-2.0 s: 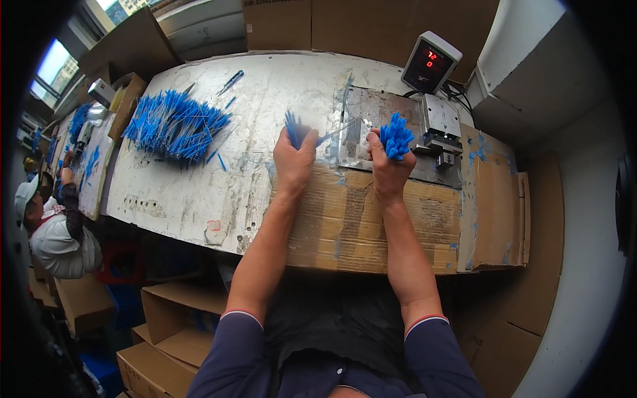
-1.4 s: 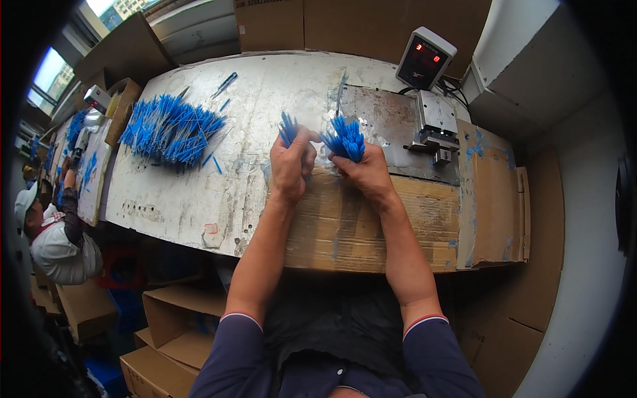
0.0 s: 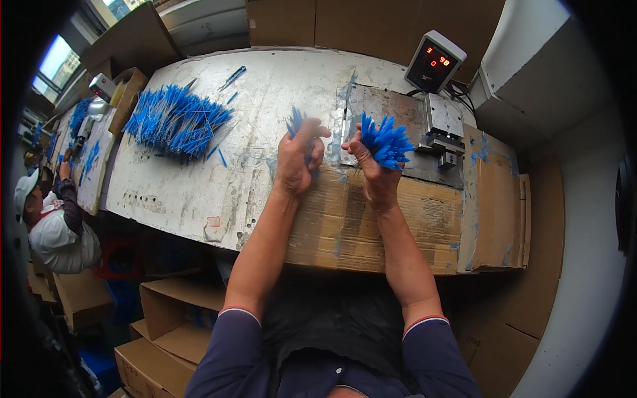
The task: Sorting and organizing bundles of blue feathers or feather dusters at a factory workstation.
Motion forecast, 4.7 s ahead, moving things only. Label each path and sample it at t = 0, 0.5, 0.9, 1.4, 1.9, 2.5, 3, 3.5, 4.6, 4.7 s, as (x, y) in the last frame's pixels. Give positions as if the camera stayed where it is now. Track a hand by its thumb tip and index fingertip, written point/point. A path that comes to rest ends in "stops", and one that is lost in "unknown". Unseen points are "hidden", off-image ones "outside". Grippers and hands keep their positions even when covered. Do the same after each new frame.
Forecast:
bundle of blue-tipped feathers: (380, 149) (361, 142) (359, 142) (386, 137) (366, 138) (359, 141) (365, 140) (374, 138) (334, 166) (348, 159)
small bunch of blue-tipped feathers: (300, 132) (320, 150) (327, 148) (317, 146) (329, 149) (335, 148) (327, 157) (327, 158) (310, 153) (309, 151)
left hand: (304, 119)/(318, 123) (308, 122)/(330, 125) (328, 132)/(343, 132) (319, 128)/(327, 123) (334, 141)/(339, 128) (339, 140)/(353, 135) (337, 138)/(345, 130) (331, 139)/(335, 127) (326, 141)/(329, 129) (323, 140)/(329, 129)
right hand: (353, 141)/(357, 132) (340, 145)/(341, 137) (339, 148)/(338, 143) (369, 132)/(369, 130) (347, 143)/(347, 135) (341, 150)/(339, 139) (354, 144)/(352, 136) (358, 140)/(359, 138) (321, 169)/(319, 159) (325, 157)/(328, 150)

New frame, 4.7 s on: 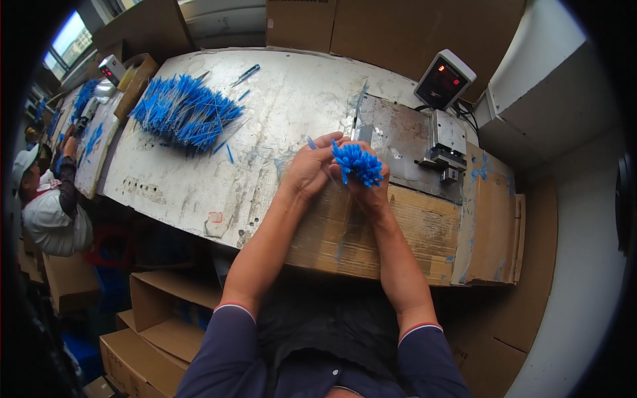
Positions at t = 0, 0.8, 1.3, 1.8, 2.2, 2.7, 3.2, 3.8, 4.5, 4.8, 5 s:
bundle of blue-tipped feathers: (358, 165) (360, 154) (369, 157) (380, 172) (383, 169) (373, 171) (379, 169) (384, 164) (388, 172) (361, 162) (361, 157)
left hand: (333, 145)/(339, 134) (323, 125)/(350, 124) (321, 122)/(348, 115) (380, 160)/(371, 130) (387, 170)/(391, 139) (382, 180)/(385, 146) (311, 137)/(307, 111) (277, 205)/(273, 200) (281, 209)/(279, 207) stops
right hand: (336, 162)/(339, 155) (339, 163)/(340, 149) (338, 171)/(338, 154) (334, 184)/(332, 166) (332, 172)/(334, 162) (324, 176)/(325, 167) (339, 162)/(343, 154) (358, 153)/(357, 148) (356, 161)/(361, 152) (338, 158)/(342, 153) (346, 159)/(349, 155)

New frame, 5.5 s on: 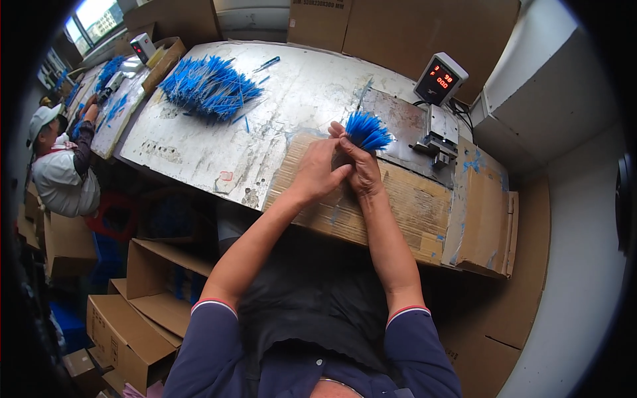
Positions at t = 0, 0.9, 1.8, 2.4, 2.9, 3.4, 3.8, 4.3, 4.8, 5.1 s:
bundle of blue-tipped feathers: (362, 138) (311, 91) (312, 90) (331, 76) (342, 82) stops
loose handful of blue-tipped feathers: hidden hidden hidden hidden hidden hidden hidden (233, 96) (246, 94) (248, 93)
left hand: (343, 162)/(340, 142) (289, 82)/(289, 81) (301, 84)/(304, 80) (324, 85)/(321, 82) (343, 98)/(330, 73) (273, 139)/(270, 126) (240, 116)/(235, 106) (244, 105)/(229, 90) (250, 93)/(238, 83) (247, 92)/(235, 86)
right hand: (340, 139)/(340, 127) (330, 138)/(323, 135) (320, 137)/(315, 137) (311, 142)/(310, 142) (316, 143)/(314, 142) (332, 136)/(329, 136) (326, 132)/(326, 132) (308, 128)/(306, 127) (315, 121)/(313, 122) (314, 120)/(312, 120)

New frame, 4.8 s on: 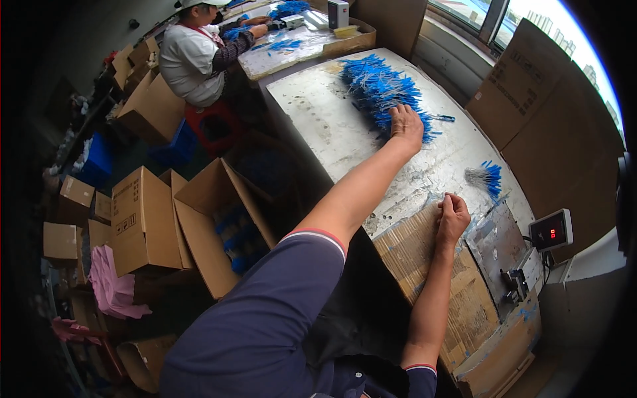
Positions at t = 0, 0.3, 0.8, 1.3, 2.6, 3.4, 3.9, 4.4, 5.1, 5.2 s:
loose handful of blue-tipped feathers: (406, 127) (408, 128) (410, 129) (400, 130) (411, 154) (408, 154) (410, 163) (393, 147) (420, 178) (417, 180)
left hand: (410, 129)/(406, 113) (408, 126)/(401, 113) (424, 129)/(420, 120) (405, 141)/(403, 128) (413, 169)/(415, 156) (403, 171)/(410, 156) (413, 185)/(420, 168) (396, 169)/(400, 154) (422, 199)/(432, 181) (420, 204)/(431, 188)
right hand: (448, 195)/(446, 194) (447, 193)/(446, 191) (448, 193)/(445, 193) (441, 192)/(441, 191) (429, 189)/(430, 184) (416, 179)/(420, 168) (410, 184)/(410, 176) (403, 186)/(401, 182) (433, 180)/(440, 168) (427, 180)/(429, 168)

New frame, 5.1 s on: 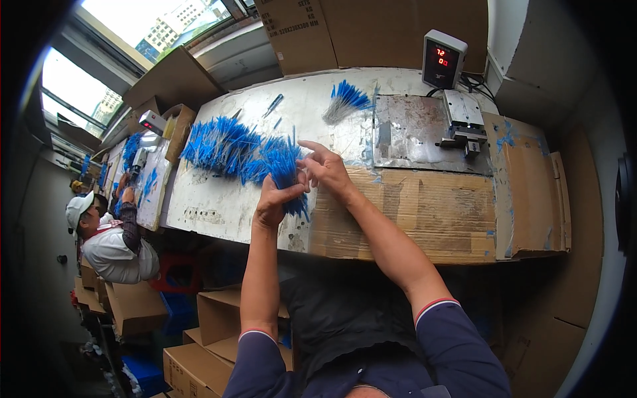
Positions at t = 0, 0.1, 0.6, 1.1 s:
loose handful of blue-tipped feathers: (287, 176) (292, 176) (291, 194) (298, 171)
left hand: (303, 187)/(300, 164) (307, 192)/(306, 169) (308, 211)/(308, 186) (315, 174)/(310, 159)
right hand: (306, 159)/(303, 143) (302, 164)/(295, 154) (315, 157)/(306, 150) (337, 161)/(332, 151)

